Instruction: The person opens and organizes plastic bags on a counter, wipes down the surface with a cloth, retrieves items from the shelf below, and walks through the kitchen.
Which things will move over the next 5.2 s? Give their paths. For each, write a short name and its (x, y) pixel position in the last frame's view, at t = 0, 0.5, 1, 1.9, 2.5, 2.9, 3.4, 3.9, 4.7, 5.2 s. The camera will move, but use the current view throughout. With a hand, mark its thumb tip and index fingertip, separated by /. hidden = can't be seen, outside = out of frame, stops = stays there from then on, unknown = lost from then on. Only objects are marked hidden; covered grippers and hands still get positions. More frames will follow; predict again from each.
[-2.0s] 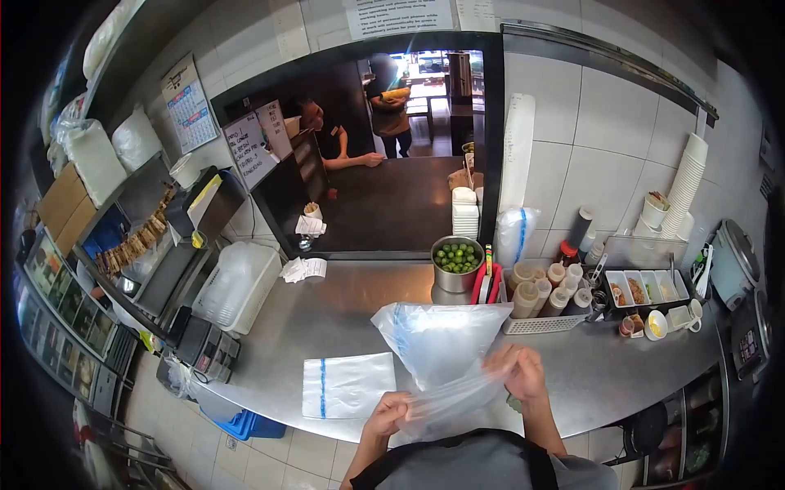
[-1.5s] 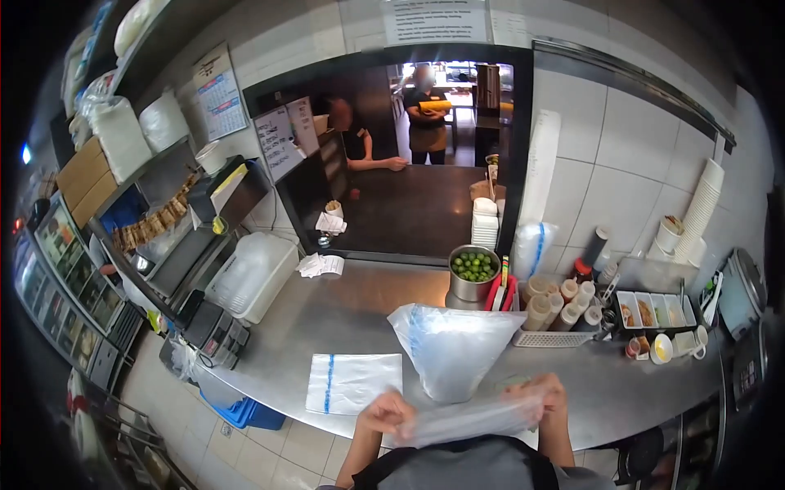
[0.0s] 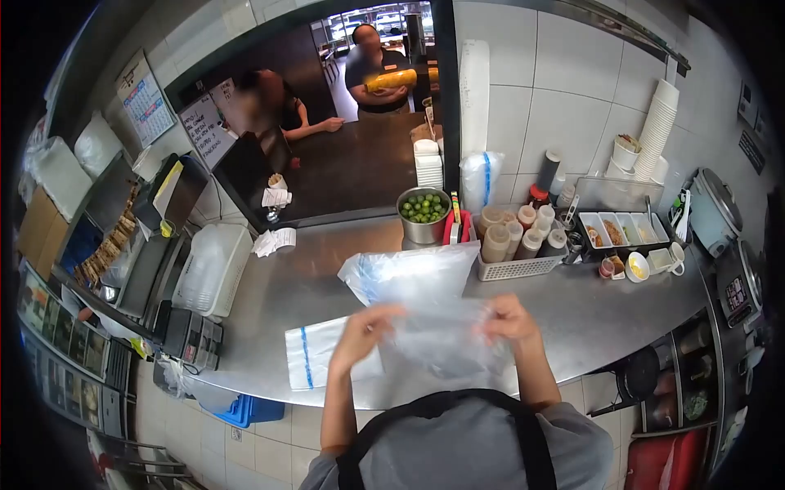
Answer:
bundle of nested clear plastic bags: (411, 279) (411, 279) (421, 295) (418, 302) (417, 305) (417, 301) (413, 297) (410, 291) stops
green cloth: (508, 335) (508, 335) (508, 335) (508, 335) (508, 335) (508, 335) (508, 335) (516, 338) (491, 317) (485, 318)
clear plastic bag: (439, 341) (425, 290) (424, 300) (422, 308) (420, 310) (419, 305) (414, 302) hidden hidden hidden
left hand: (388, 330)/(402, 318) (377, 290)/(378, 269) (399, 324)/(400, 315) (400, 355)/(404, 350) (394, 347)/(397, 337) (391, 328)/(395, 324) (391, 333)/(388, 325) (486, 339)/(492, 323) (479, 362)/(485, 341) (334, 352)/(316, 335)
right hand: (484, 320)/(480, 320) (449, 275)/(449, 264) (440, 307)/(438, 303) (464, 334)/(454, 338) (454, 322)/(449, 324) (444, 296)/(442, 294) (450, 305)/(451, 298) (566, 269)/(522, 251) (551, 280)/(544, 266) (526, 294)/(522, 285)

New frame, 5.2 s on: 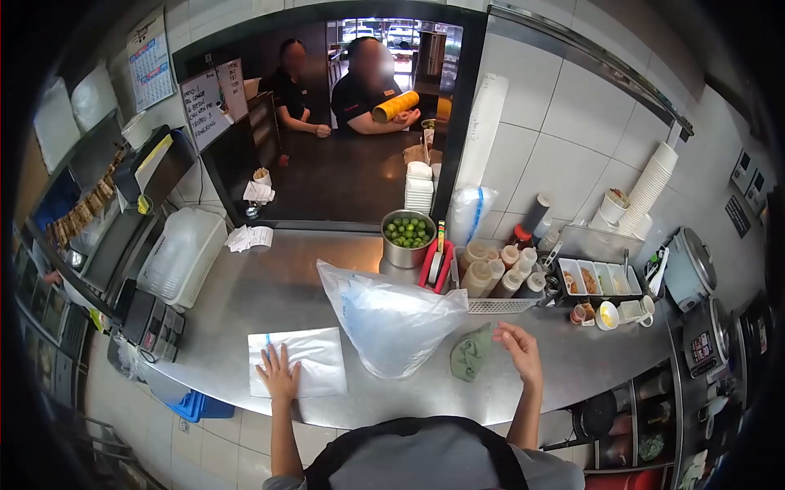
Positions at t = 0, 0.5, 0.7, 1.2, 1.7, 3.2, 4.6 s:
stack of flat blue-striped plastic bags: (298, 363) (298, 362) (298, 362) (298, 362) (300, 327) stops
clear plastic bag: hidden hidden hidden hidden (298, 318) (353, 367) (400, 370)
right hand: (504, 335)/(500, 325) (487, 313)/(487, 312) (396, 284)/(397, 270) (451, 380)/(432, 367) (454, 393)/(438, 374) (372, 371)/(382, 344) (449, 347)/(448, 345)

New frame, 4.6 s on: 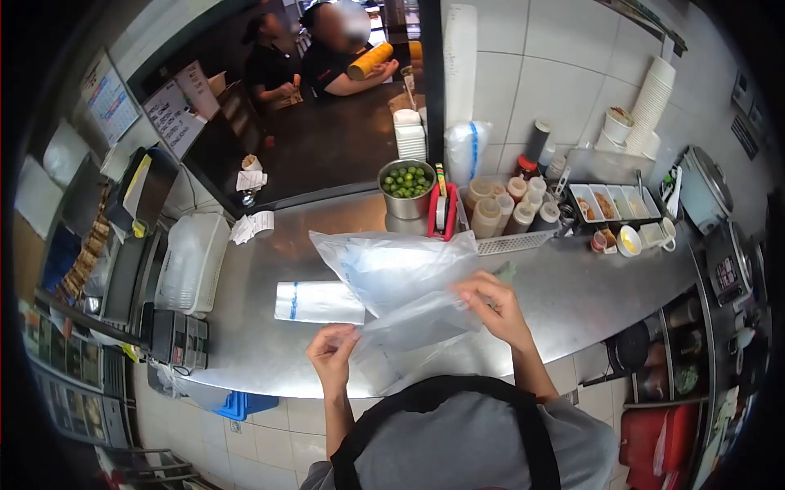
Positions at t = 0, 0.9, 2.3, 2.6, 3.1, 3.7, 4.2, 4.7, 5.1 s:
bundle of nested clear plastic bags: (392, 268) (392, 268) (414, 310) (420, 307) (419, 298) (422, 292) (426, 287) (419, 294) (407, 293)
clear plastic bag: (415, 331) (376, 358) (414, 313) (420, 310) (420, 303) (422, 296) (426, 291) hidden hidden
left hand: (353, 333)/(351, 328) (296, 325)/(314, 342) (395, 336)/(393, 324) (388, 318)/(394, 315) (384, 346)/(387, 337) (384, 315)/(387, 308) (375, 313)/(373, 306) (350, 321)/(339, 305) (350, 322)/(339, 306)
right hand: (462, 299)/(461, 296) (447, 379)/(447, 376) (438, 304)/(434, 291) (436, 297)/(435, 287) (455, 315)/(454, 305) (442, 297)/(442, 284) (441, 291)/(443, 280) (449, 350)/(448, 346) (500, 343)/(486, 348)

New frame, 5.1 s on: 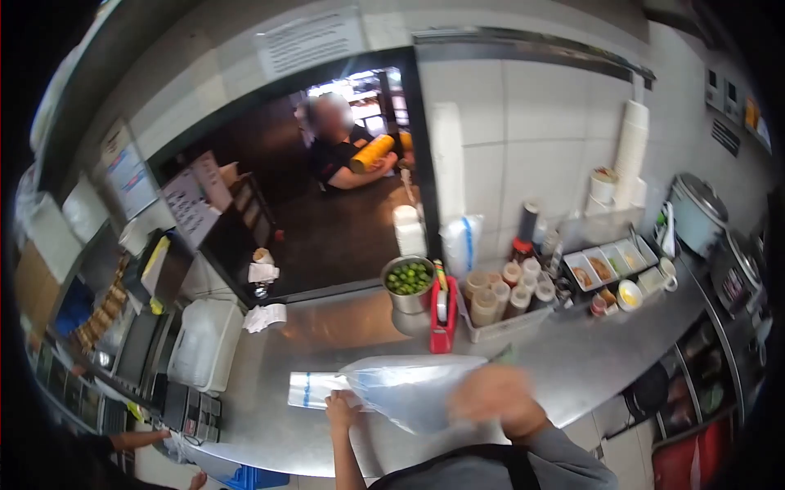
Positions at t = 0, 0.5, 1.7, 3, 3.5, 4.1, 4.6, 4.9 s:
stack of flat blue-striped plastic bags: (325, 391) (322, 391) (342, 407) (302, 365) stops
clear plastic bag: hidden hidden hidden (392, 435) (430, 422) (422, 437) (446, 428) (433, 399)
left hand: (362, 409)/(350, 395) (355, 409)/(352, 401) (344, 399)/(336, 383) (351, 433)/(371, 420) (392, 440)/(391, 418) (357, 437)/(370, 436) (386, 443)/(387, 423) (365, 374)/(375, 347)
right hand: (482, 424)/(472, 429) (516, 444)/(511, 451) (481, 467)/(451, 467) (423, 437)/(420, 377) (467, 392)/(472, 390) (479, 417)/(481, 417) (514, 402)/(508, 403) (476, 350)/(471, 347)

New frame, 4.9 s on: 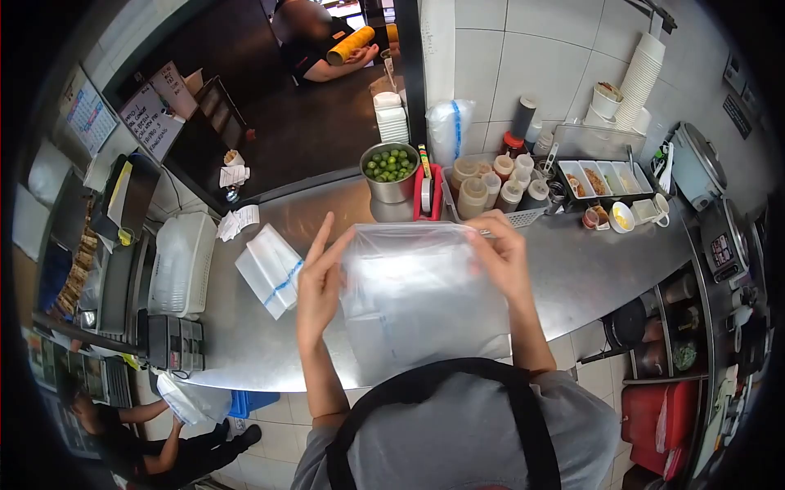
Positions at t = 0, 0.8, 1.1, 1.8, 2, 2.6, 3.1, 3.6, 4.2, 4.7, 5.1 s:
bundle of nested clear plastic bags: (405, 284) (401, 297) (398, 302) (387, 305) (385, 301) (391, 297) (388, 292) (384, 293) (393, 291) (384, 292) (384, 292)
stack of flat blue-striped plastic bags: (270, 269) (270, 269) (270, 269) (270, 269) (270, 269) (270, 269) (259, 267) (251, 268) (267, 299) (234, 317) (244, 330)
clear plastic bag: (420, 298) (402, 302) (400, 307) (384, 311) (383, 307) hidden hidden hidden hidden hidden hidden
left hand: (339, 268)/(350, 234) (378, 312)/(375, 302) (369, 321)/(374, 313) (375, 329)/(385, 325) (382, 322)/(387, 319) (271, 285)/(245, 291) (273, 281)/(262, 286) (280, 274)/(273, 270) (297, 281)/(296, 278) (242, 305)/(236, 303) (244, 334)/(234, 336)
right hand: (469, 240)/(464, 236) (426, 282)/(425, 275) (441, 297)/(438, 293) (441, 311)/(440, 308) (432, 312)/(428, 302) (436, 332)/(429, 303) (414, 339)/(414, 313) (412, 341)/(410, 312) (438, 348)/(439, 332) (405, 363)/(396, 361) (331, 368)/(319, 345)

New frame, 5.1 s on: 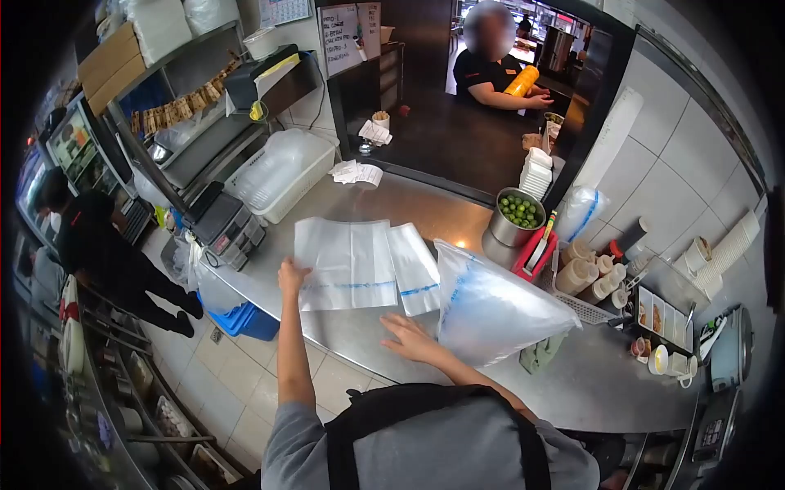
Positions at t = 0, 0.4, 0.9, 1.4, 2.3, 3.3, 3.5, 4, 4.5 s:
stack of flat blue-striped plastic bags: (346, 263) (345, 260) (340, 240) stops
clear plastic bag: (416, 268) (416, 267) (415, 268) (386, 283) (377, 298) (383, 319) (373, 322) (365, 309) (385, 339)
left hand: (308, 267)/(296, 263) (300, 259)/(287, 246) (405, 277)/(398, 270) (371, 294)/(369, 266) (329, 280)/(336, 277) (334, 263)/(321, 240) (359, 276)/(346, 254) (297, 309)/(303, 300) (380, 344)/(367, 283)
right hand: (384, 345)/(385, 319) (397, 336)/(402, 311) (389, 325)/(401, 298) (407, 298)/(386, 302) (403, 306)/(405, 302) (414, 319)/(406, 309) (416, 315)/(410, 314) (434, 288)/(420, 287) (422, 329)/(419, 317)

